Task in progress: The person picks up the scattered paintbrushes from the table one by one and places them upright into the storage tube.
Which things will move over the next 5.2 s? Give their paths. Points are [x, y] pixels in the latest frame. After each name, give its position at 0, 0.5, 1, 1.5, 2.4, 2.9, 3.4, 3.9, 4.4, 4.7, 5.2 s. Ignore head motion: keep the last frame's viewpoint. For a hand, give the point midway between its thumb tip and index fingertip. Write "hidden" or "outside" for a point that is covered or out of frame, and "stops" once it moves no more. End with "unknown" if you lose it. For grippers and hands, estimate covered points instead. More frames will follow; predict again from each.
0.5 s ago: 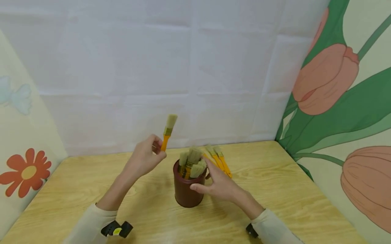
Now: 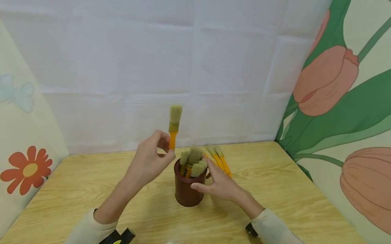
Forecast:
yellow-handled paintbrush: [173, 136] [184, 147] [187, 153] [190, 155] [199, 161] [192, 159] [188, 157] [188, 163] [188, 168] [191, 173] [187, 171]
left hand: [165, 147] [178, 157] [182, 161] [185, 162] [192, 162] [184, 157] [180, 152] [181, 155] [180, 166] [182, 173] [182, 171]

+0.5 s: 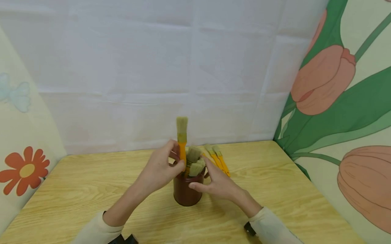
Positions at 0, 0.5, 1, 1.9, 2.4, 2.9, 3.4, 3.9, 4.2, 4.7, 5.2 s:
yellow-handled paintbrush: [183, 147] [185, 153] [189, 155] [197, 160] [190, 159] [187, 157] [187, 163] [187, 168] [189, 172] [185, 170] [185, 170]
left hand: [176, 157] [181, 161] [184, 161] [190, 161] [182, 157] [178, 152] [180, 154] [179, 165] [180, 173] [181, 171] [173, 151]

